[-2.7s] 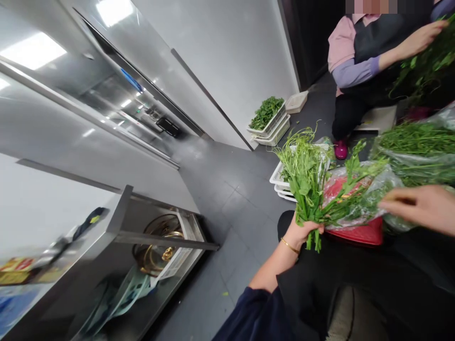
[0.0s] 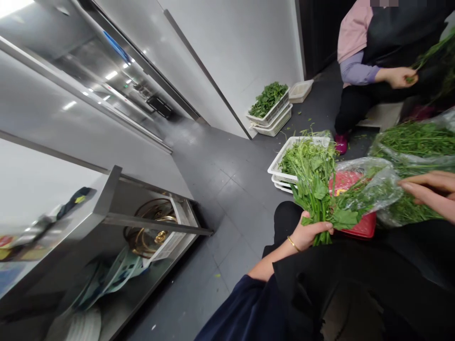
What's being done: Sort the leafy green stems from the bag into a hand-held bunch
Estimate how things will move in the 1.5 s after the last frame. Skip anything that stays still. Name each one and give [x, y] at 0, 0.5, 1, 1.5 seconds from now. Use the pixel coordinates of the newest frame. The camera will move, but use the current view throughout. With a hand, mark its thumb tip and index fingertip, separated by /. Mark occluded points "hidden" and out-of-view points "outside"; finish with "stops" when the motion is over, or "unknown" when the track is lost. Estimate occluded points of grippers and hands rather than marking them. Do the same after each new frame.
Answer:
left hand: [333, 224]/[328, 228] [320, 225]/[326, 223] [329, 227]/[330, 226] [329, 230]/[329, 223]
right hand: [387, 185]/[386, 184] [347, 204]/[352, 210] [332, 220]/[345, 222] [397, 189]/[398, 192]

